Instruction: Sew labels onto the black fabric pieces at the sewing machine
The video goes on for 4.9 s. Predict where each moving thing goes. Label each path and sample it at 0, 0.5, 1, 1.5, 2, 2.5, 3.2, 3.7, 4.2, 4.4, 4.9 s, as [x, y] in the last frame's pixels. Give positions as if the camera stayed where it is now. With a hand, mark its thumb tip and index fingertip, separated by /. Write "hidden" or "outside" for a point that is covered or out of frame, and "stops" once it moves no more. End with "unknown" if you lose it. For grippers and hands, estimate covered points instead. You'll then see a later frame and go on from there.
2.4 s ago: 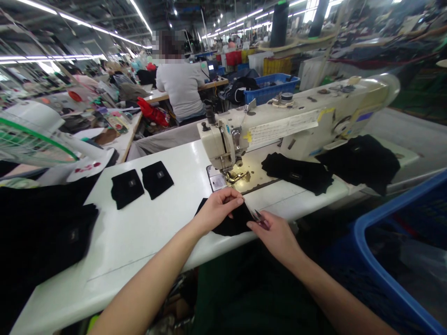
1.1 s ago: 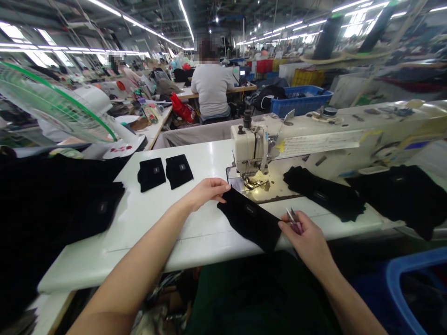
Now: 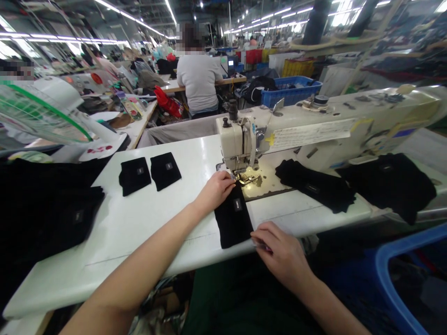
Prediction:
thread snips: [263, 246] [261, 244] [259, 243] [259, 244] [258, 242] [253, 221] [244, 198] [251, 206] [252, 211] [256, 214] [289, 204]
black fabric piece with label: [233, 215] [232, 213] [232, 213] [233, 214] [230, 199] [228, 185] [222, 173] [218, 166] [216, 164] [214, 163] [179, 159]
left hand: [235, 184]/[237, 184] [234, 184]/[236, 184] [234, 184]/[236, 182] [240, 204]/[244, 199] [245, 223]/[250, 211] [241, 207]/[244, 197] [238, 200]/[241, 200] [233, 188]/[238, 186] [233, 185]/[237, 185] [228, 178]/[230, 175] [185, 169]/[186, 163]
right hand: [261, 240]/[251, 239] [260, 238]/[251, 237] [261, 240]/[251, 238] [263, 243]/[249, 235] [263, 241]/[249, 233] [255, 220]/[245, 215] [247, 197]/[239, 193] [251, 205]/[242, 198] [257, 211]/[247, 206] [258, 212]/[248, 207] [293, 198]/[287, 195]

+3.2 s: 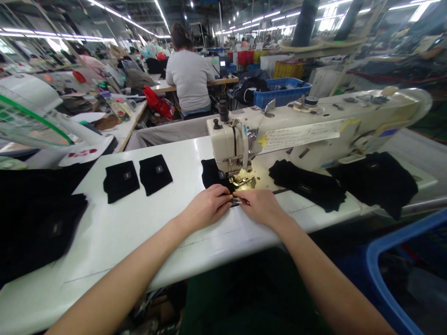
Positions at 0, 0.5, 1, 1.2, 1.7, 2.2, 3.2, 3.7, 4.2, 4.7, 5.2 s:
thread snips: [238, 201] [246, 209] [247, 215] [251, 217] [283, 205] [316, 194] [288, 242] [270, 250] [257, 250] [256, 246] [253, 247]
black fabric piece with label: [215, 177] [211, 169] [208, 167] [208, 166] [170, 163] [163, 166] stops
black fabric piece with label: hidden hidden hidden hidden hidden [305, 175] [247, 223] [234, 231] [228, 222] [227, 218] [227, 218]
left hand: [232, 204]/[235, 203] [227, 191]/[232, 189] [226, 188]/[231, 188] [222, 181]/[224, 178] [177, 173]/[178, 166] [197, 182]/[201, 177] [241, 199]/[240, 191] [231, 189]/[232, 191] [228, 188]/[231, 188] stops
right hand: [241, 200]/[234, 196] [245, 208]/[237, 201] [252, 214]/[241, 209] [253, 215]/[243, 210] [287, 200]/[281, 196] [307, 188]/[304, 192] [267, 237]/[262, 232] [257, 244]/[252, 233] [253, 246]/[242, 240] [252, 240]/[242, 238] [256, 242]/[244, 243]

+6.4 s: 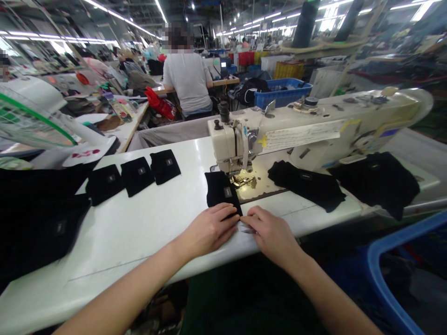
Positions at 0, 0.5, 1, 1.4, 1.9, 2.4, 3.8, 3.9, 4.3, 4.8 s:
thread snips: [249, 230] [239, 204] [241, 207] [244, 215] [249, 213] [303, 193] [264, 243] [262, 247] [258, 246] [255, 244]
black fabric piece with label: [222, 193] [217, 178] [210, 168] [210, 167] [197, 156] [176, 164] stops
black fabric piece with label: hidden hidden hidden hidden hidden [302, 179] [228, 226] [227, 224] [228, 219] [227, 215]
left hand: [236, 228]/[242, 220] [231, 205]/[236, 201] [228, 189]/[232, 185] [226, 188]/[232, 183] [208, 173]/[213, 167] [196, 181]/[196, 180] [226, 187]/[227, 190] [227, 188]/[229, 188] [228, 188]/[231, 188] [228, 185]/[231, 185]
right hand: [256, 227]/[240, 221] [245, 203]/[236, 201] [247, 204]/[236, 200] [251, 214]/[239, 208] [256, 212]/[245, 205] [297, 185]/[292, 188] [249, 240]/[245, 233] [247, 246]/[242, 240] [259, 241]/[243, 238] [257, 240]/[245, 236]

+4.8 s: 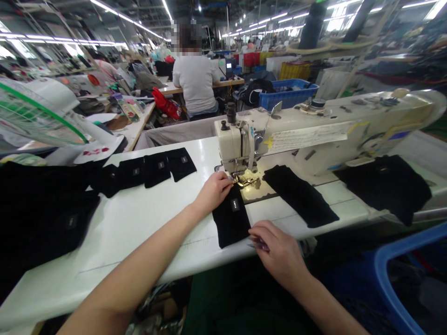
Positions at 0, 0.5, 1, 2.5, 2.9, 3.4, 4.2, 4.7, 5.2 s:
thread snips: [258, 244] [257, 239] [260, 248] [240, 202] [246, 211] [258, 213] [331, 198] [301, 224] [284, 232]
black fabric piece with label: [231, 215] [232, 212] [230, 204] [220, 176] [215, 167] [213, 166] [203, 162] stops
black fabric piece with label: hidden hidden hidden hidden hidden hidden [315, 172] [254, 231] [235, 225]
left hand: [232, 185]/[235, 185] [232, 184]/[235, 184] [244, 235]/[248, 233] [235, 204]/[241, 200] [232, 193]/[238, 189] [231, 190]/[236, 187] [218, 187]/[218, 189] [246, 203]/[242, 203] [230, 188]/[228, 188]
right hand: [260, 240]/[249, 236] [260, 239]/[250, 237] [260, 245]/[248, 234] [245, 204]/[238, 197] [249, 211]/[241, 202] [261, 210]/[252, 204] [323, 191]/[317, 186] [277, 223]/[271, 223] [265, 235]/[265, 238]

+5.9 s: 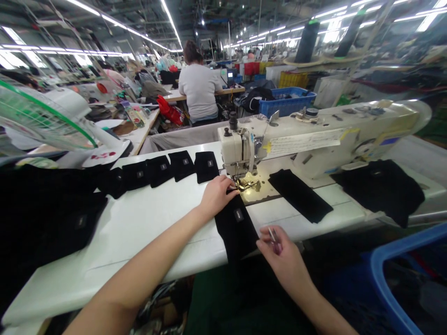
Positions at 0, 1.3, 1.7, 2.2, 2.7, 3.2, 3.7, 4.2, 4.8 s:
thread snips: [275, 241] [263, 245] [263, 245] [259, 243] [259, 247] [259, 249] [254, 236] [250, 217] [243, 201]
black fabric piece with label: [206, 167] [206, 167] [206, 167] [206, 167] [194, 165] [207, 161] stops
black fabric piece with label: [236, 228] [235, 219] [235, 218] [234, 217] [233, 213] [232, 209] [231, 203] [227, 191] [222, 176]
left hand: [237, 192]/[234, 190] [236, 189]/[236, 192] [235, 188]/[236, 189] [233, 187]/[235, 187] [201, 179]/[200, 175] [240, 248]/[248, 235] [240, 243]/[245, 229] [236, 225]/[241, 213] [233, 204]/[238, 197]
right hand: [259, 240]/[260, 238] [264, 242]/[253, 240] [262, 241]/[252, 240] [263, 243]/[251, 237] [266, 250]/[250, 236] [266, 249]/[250, 235] [258, 237]/[248, 228] [251, 218]/[243, 213] [245, 201]/[239, 197]

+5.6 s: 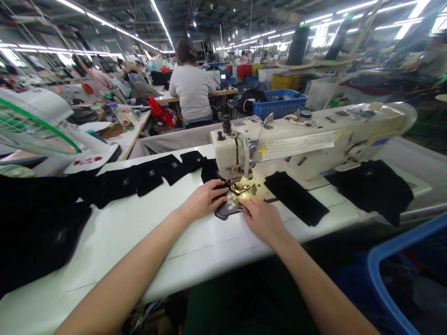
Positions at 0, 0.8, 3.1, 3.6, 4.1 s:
black fabric piece with label: [212, 174] [203, 219] [148, 184] [128, 190] [89, 190]
left hand: [227, 198]/[231, 191] [216, 257]/[222, 235] [153, 196]/[156, 193] [129, 205]/[131, 200] [99, 202]/[104, 198]
right hand: [246, 210]/[239, 202] [216, 213]/[210, 210] [136, 178]/[137, 172] [123, 182]/[127, 177] [84, 184]/[84, 177]

